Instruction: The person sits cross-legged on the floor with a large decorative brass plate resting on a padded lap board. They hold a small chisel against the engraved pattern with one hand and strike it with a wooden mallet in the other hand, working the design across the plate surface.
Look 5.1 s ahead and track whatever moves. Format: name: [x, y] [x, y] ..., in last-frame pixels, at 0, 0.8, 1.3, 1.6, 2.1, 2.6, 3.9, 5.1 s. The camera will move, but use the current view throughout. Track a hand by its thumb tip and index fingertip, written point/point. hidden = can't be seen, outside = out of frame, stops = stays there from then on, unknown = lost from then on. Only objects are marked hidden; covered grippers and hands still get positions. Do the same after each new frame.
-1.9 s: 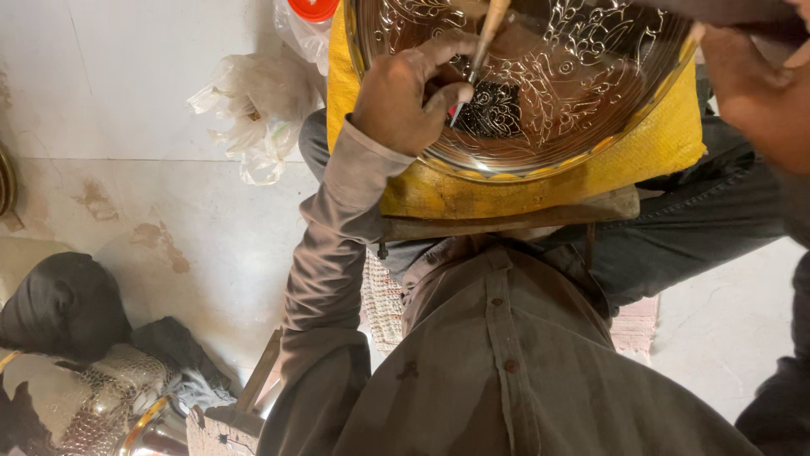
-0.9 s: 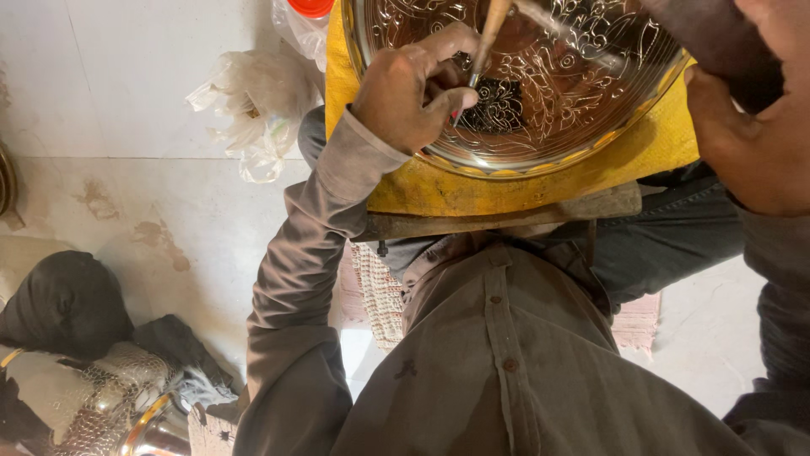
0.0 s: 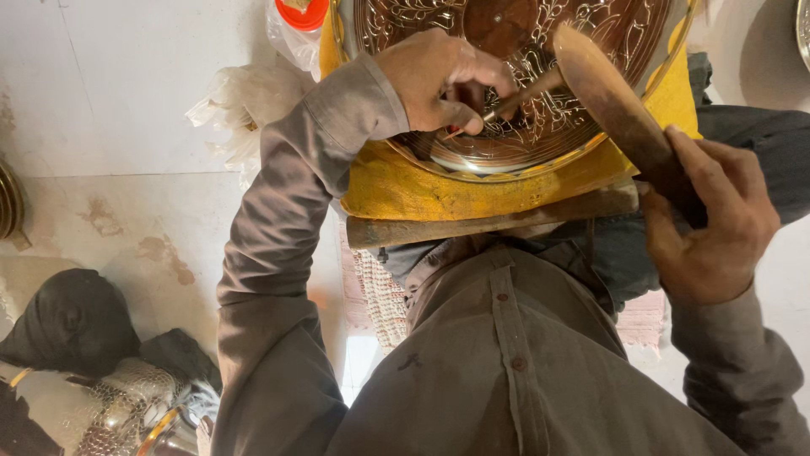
small wooden-handled chisel: [504, 106] [472, 66] [474, 65] [459, 65] [442, 63] [439, 59] [490, 98] [451, 75]
flat wooden mallet: [629, 122] [613, 89] [705, 24] [619, 11] [510, 4] [588, 1] [605, 89] [607, 18]
left hand: [478, 127]/[510, 88] [467, 99]/[474, 63] [472, 96]/[474, 64] [464, 91]/[463, 54] [448, 98]/[428, 54] [454, 94]/[426, 52] [483, 120]/[502, 83] [458, 103]/[444, 68]
right hand: [651, 188]/[685, 133] [687, 141]/[683, 83] [703, 59]/[685, 12] [696, 34]/[687, 19] [680, 8]/outside [686, 28]/[679, 11] [688, 129]/[687, 76] [671, 48]/[626, 14]

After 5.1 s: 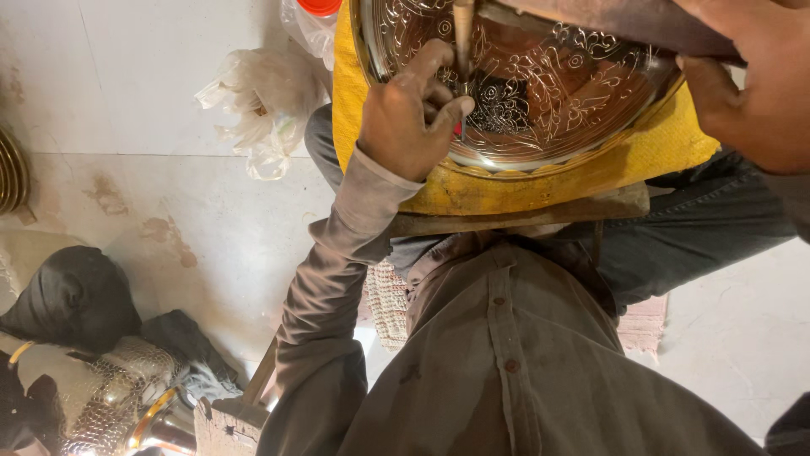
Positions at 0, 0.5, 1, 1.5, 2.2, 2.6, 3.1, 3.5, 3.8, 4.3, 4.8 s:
small wooden-handled chisel: [463, 68] [466, 73] [510, 97] [526, 88] [516, 79] [483, 78] [479, 76] [499, 80] [521, 83] [484, 46] [485, 61]
flat wooden mallet: [626, 18] [651, 45] [674, 70] [665, 73] [683, 19] [624, 10] [629, 9] [633, 7] [740, 28] [663, 71] [616, 83]
left hand: [469, 98]/[457, 62] [471, 100]/[462, 66] [492, 119]/[518, 84] [516, 124]/[536, 72] [504, 107]/[516, 72] [487, 109]/[476, 74] [483, 105]/[472, 80] [494, 105]/[496, 69] [508, 111]/[518, 72] [491, 80]/[500, 35] [481, 94]/[492, 53]
right hand: [690, 51]/[646, 14] [722, 22]/[711, 15] [729, 119]/[746, 57] [756, 113]/[749, 59] [725, 77]/[726, 61] [723, 35]/[714, 26] [723, 19]/outside [721, 30]/[714, 3] [733, 57]/[728, 33] [738, 120]/[744, 66] [687, 134]/[688, 74]

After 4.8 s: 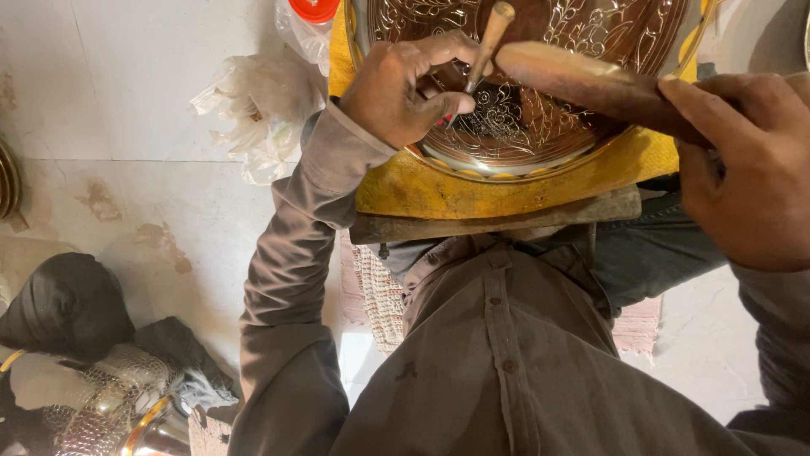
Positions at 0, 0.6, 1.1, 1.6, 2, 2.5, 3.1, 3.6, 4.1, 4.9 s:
small wooden-handled chisel: [478, 67] [503, 85] [512, 111] [518, 121] [524, 124] [518, 122] [512, 125] [461, 60] [451, 56] [434, 63]
flat wooden mallet: [607, 89] [611, 91] [629, 121] [690, 160] [675, 165] [630, 172] [715, 155] [616, 91] [599, 29] [413, 14]
left hand: [475, 100]/[486, 59] [484, 114]/[505, 74] [480, 118]/[526, 94] [485, 137]/[524, 104] [480, 137]/[521, 108] [476, 138]/[513, 106] [472, 134]/[508, 110] [465, 90]/[457, 57] [461, 83]/[446, 51] [448, 89]/[408, 41]
right hand: [677, 138]/[677, 80] [684, 159]/[684, 103] [658, 190]/[695, 141] [646, 224]/[705, 181] [636, 224]/[687, 185] [632, 226]/[668, 181] [644, 228]/[693, 192] [692, 153]/[697, 107] [720, 54]/[706, 28] [647, 2]/outside

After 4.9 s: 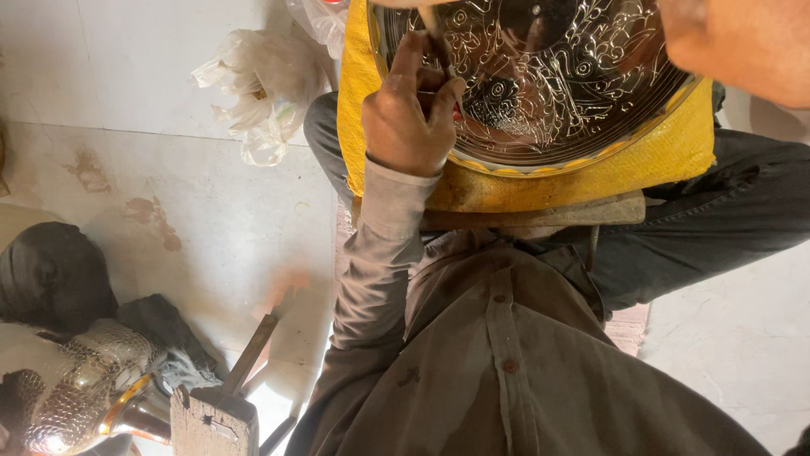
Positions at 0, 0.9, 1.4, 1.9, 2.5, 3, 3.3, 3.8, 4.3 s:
small wooden-handled chisel: [442, 54] [427, 72] [429, 71] [448, 59] [463, 52] [507, 67] [528, 92] [535, 103] [530, 96]
flat wooden mallet: [424, 3] [532, 11] [417, 10] hidden hidden [668, 52] [713, 104] [680, 141] [730, 123]
left hand: [454, 83]/[417, 30] [450, 87]/[400, 56] [447, 85]/[405, 55] [462, 83]/[438, 48] [465, 71]/[459, 38] [502, 89]/[519, 53] [501, 115]/[536, 73] [495, 120]/[535, 96] [500, 112]/[536, 81]
right hand: [658, 11]/[663, 7] [657, 36]/[664, 28] [669, 41]/[679, 40] [710, 15]/[711, 33] [718, 39]/[712, 29] [737, 103]/[739, 61] [692, 181]/[737, 120] [671, 224]/[711, 173] [690, 180]/[749, 135]

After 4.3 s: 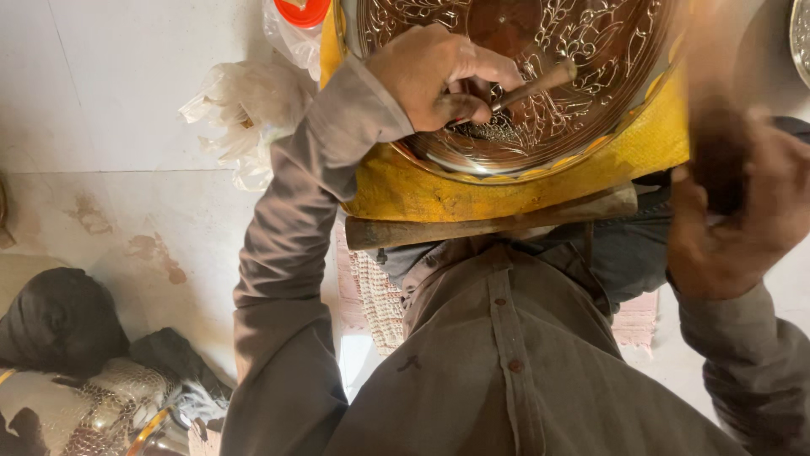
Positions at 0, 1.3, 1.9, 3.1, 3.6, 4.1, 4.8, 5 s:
small wooden-handled chisel: [515, 95] [439, 53] [412, 56] [408, 107] [409, 112] [414, 123] [423, 89] [430, 82]
flat wooden mallet: [718, 101] hidden hidden [429, 31] [401, 58] [365, 93] [431, 26] [433, 23]
left hand: [488, 113]/[519, 79] [444, 80]/[420, 27] [434, 76]/[408, 38] [429, 110]/[396, 91] [435, 113]/[405, 102] [443, 122]/[408, 115] [441, 101]/[420, 85] [447, 98]/[431, 78]
right hand: [685, 162]/[738, 111] [685, 25]/outside [694, 16]/outside [591, 27]/outside unknown

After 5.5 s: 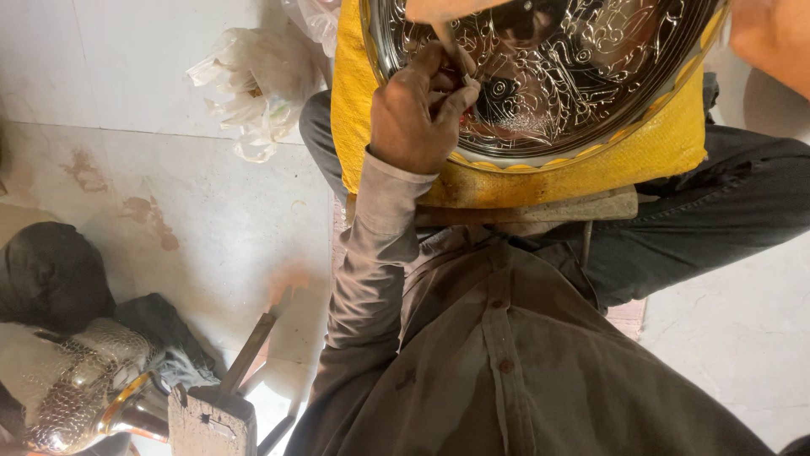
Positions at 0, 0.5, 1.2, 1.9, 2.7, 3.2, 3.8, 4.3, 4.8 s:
small wooden-handled chisel: [458, 61] [453, 65] [452, 71] [454, 72] [451, 80] [455, 87] [460, 92] [422, 90] [445, 65]
flat wooden mallet: [456, 6] [454, 8] [451, 10] [428, 7] [402, 3] [479, 17] [584, 17] [702, 18] [691, 62]
left hand: [467, 87]/[462, 69] [466, 93]/[454, 70] [468, 95]/[453, 79] [471, 98]/[458, 78] [472, 101]/[459, 83] [475, 109]/[462, 91] [477, 112]/[459, 104] [447, 106]/[437, 79] [469, 88]/[452, 46]
right hand: [693, 35]/outside [697, 38]/outside [693, 51]/[683, 16] [703, 47]/[692, 12] [709, 41]/[700, 5] [711, 48]/[701, 15] [713, 53]/[705, 20] [725, 71]/[719, 35] [725, 125]/[755, 70]

